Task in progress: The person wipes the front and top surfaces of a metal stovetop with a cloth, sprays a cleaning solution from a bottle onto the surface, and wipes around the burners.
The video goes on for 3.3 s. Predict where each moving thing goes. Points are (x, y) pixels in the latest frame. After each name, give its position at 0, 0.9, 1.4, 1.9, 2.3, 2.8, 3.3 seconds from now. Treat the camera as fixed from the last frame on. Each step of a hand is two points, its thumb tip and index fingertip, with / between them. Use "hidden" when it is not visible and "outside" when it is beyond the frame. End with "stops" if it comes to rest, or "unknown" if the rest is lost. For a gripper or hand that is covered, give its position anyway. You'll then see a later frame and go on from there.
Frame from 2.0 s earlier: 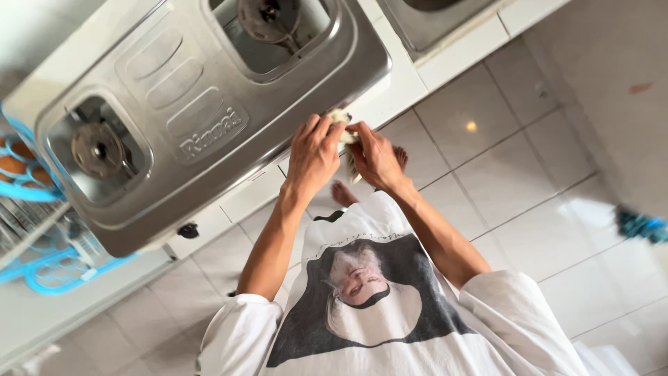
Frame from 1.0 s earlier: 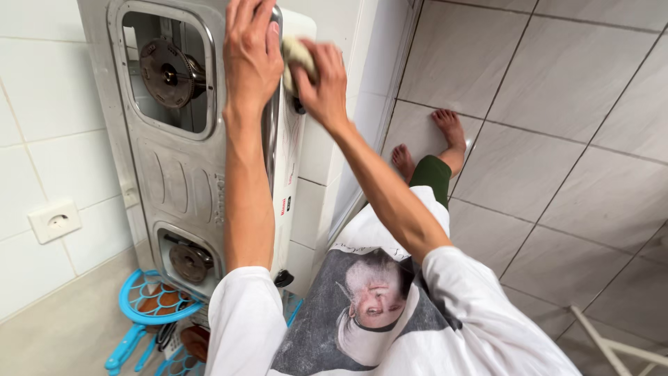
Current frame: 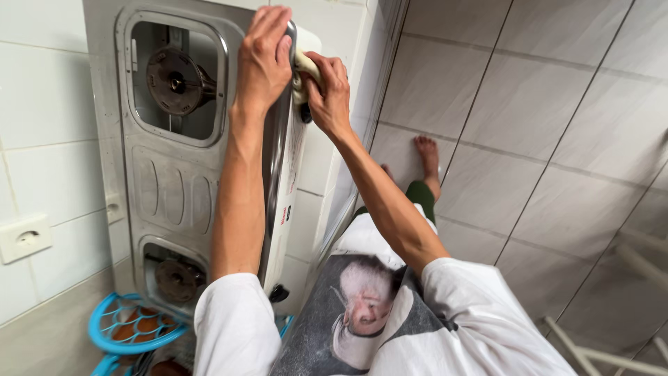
pale yellow cleaning cloth: (305, 73) (348, 124) (337, 87) (324, 80) (303, 159) (306, 143) (306, 130)
left hand: (285, 34)/(287, 9) (317, 115)/(318, 97) (277, 169)/(279, 175) (252, 198)/(255, 203) (278, 196)/(272, 186) (269, 199)/(268, 187) (266, 196)/(262, 186)
right hand: (308, 75)/(307, 54) (352, 128)/(342, 109) (331, 79)/(324, 79) (297, 101)/(288, 93) (308, 185)/(293, 189) (302, 166)/(283, 170) (311, 133)/(303, 141)

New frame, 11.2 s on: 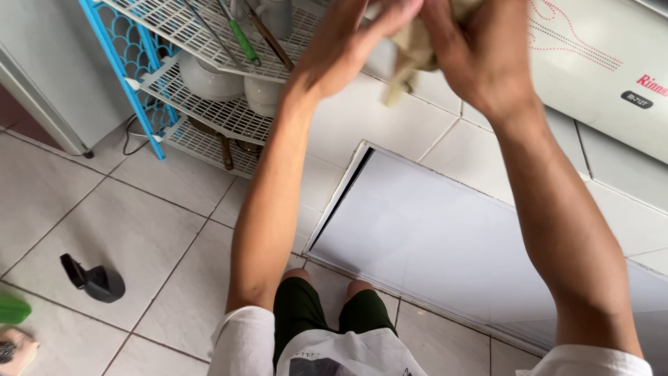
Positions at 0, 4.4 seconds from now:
pale yellow cleaning cloth: (420, 42) (369, 88)
left hand: (404, 15)/outside (423, 44)/(408, 51)
right hand: (423, 9)/(430, 0) (570, 35)/(574, 44)

